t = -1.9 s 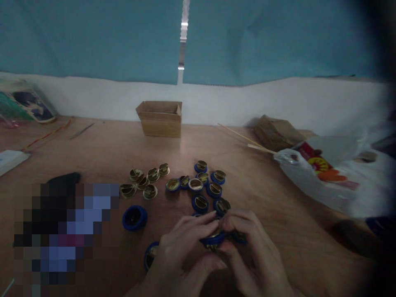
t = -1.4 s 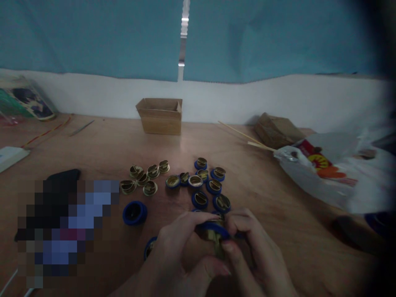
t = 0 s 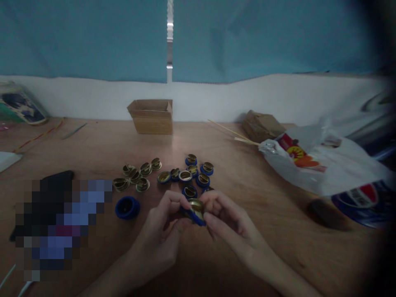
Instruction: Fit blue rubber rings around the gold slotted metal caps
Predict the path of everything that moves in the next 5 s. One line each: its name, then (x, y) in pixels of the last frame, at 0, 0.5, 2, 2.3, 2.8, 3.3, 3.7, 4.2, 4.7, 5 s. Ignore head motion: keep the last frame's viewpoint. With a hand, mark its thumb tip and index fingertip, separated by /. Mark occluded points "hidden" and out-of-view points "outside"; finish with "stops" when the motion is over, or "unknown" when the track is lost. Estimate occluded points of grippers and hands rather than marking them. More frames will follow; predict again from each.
gold slotted metal cap: (196, 207) (202, 218) (206, 205) (203, 208) (196, 230) (198, 238) (201, 241) (179, 248) (98, 276) (94, 276)
blue rubber ring: (194, 216) (197, 223) (125, 203) stops
left hand: (188, 217)/(190, 212) (191, 218)/(190, 215) (122, 198)/(122, 192) (116, 193)/(117, 191) (201, 224)/(198, 201) (210, 241)/(206, 209) (212, 238)/(215, 216) (186, 229)/(178, 200) (118, 253)/(113, 235) (114, 252)/(112, 234)
right hand: (205, 211)/(201, 211) (208, 216)/(210, 219) (212, 198)/(215, 202) (210, 200)/(212, 204) (197, 227)/(207, 221) (205, 222)/(207, 229) (203, 225)/(213, 247) (218, 202)/(210, 218) (169, 214)/(168, 218) (127, 194)/(126, 197)

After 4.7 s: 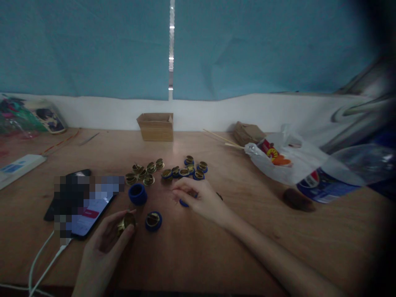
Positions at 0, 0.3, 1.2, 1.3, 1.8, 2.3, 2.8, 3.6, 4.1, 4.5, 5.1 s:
gold slotted metal cap: (127, 224) (125, 223) (119, 223) (108, 217) (144, 152) (146, 159) stops
gold slotted metal cap: (186, 198) (186, 198) (186, 198) (186, 198) (186, 198) (186, 198) (186, 198) (191, 188) (191, 192) stops
blue rubber ring: (184, 203) (184, 203) (184, 203) (184, 203) (184, 203) (184, 203) (184, 203) (191, 186) (189, 189) (190, 192) (193, 196)
left hand: (134, 222)/(128, 213) (131, 221)/(127, 213) (126, 223)/(122, 212) (118, 214)/(114, 202) (151, 155)/(150, 151) (151, 153)/(150, 152) (179, 197)/(179, 196) (195, 193)/(197, 184) (193, 198)/(196, 186) (191, 198)/(196, 186) (183, 198)/(190, 190)
right hand: (172, 192)/(172, 195) (141, 179)/(140, 181) (173, 169)/(175, 177) (196, 171)/(195, 178) (209, 179)/(207, 185) (206, 184)/(205, 190) (196, 193)/(193, 191) (198, 191)/(196, 182) (200, 193)/(196, 186) (200, 196)/(198, 189) (197, 197)/(196, 193)

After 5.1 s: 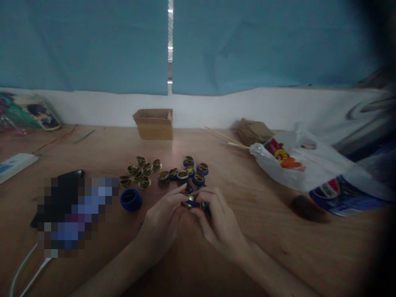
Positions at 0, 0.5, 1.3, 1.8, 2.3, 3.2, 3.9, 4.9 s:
gold slotted metal cap: (191, 200) (185, 199) (184, 195) (190, 191) (186, 197) (188, 204) (183, 203) (153, 152)
blue rubber ring: (191, 204) (185, 201) (184, 205) (183, 221) (177, 213) (179, 215) (181, 226) (155, 157)
left hand: (180, 206)/(187, 199) (178, 206)/(175, 200) (180, 206)/(176, 204) (191, 212)/(191, 219) (189, 200)/(190, 191) (189, 202)/(195, 201) (185, 209)/(187, 194) (157, 157)/(158, 152)
right hand: (196, 206)/(194, 203) (193, 208)/(193, 198) (192, 204)/(193, 202) (195, 195)/(200, 195) (194, 205)/(195, 206) (194, 211)/(202, 216) (204, 190)/(203, 194) (205, 189)/(205, 194)

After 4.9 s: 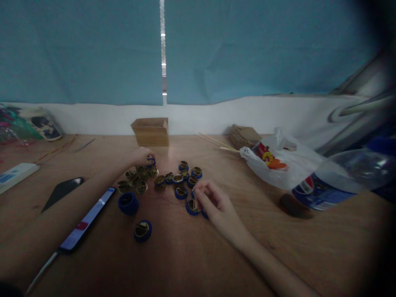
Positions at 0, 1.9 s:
blue rubber ring: (152, 163) (126, 197)
left hand: (154, 163)/(155, 158) (125, 190)/(131, 192)
right hand: (195, 189)/(196, 194) (190, 195)/(190, 201)

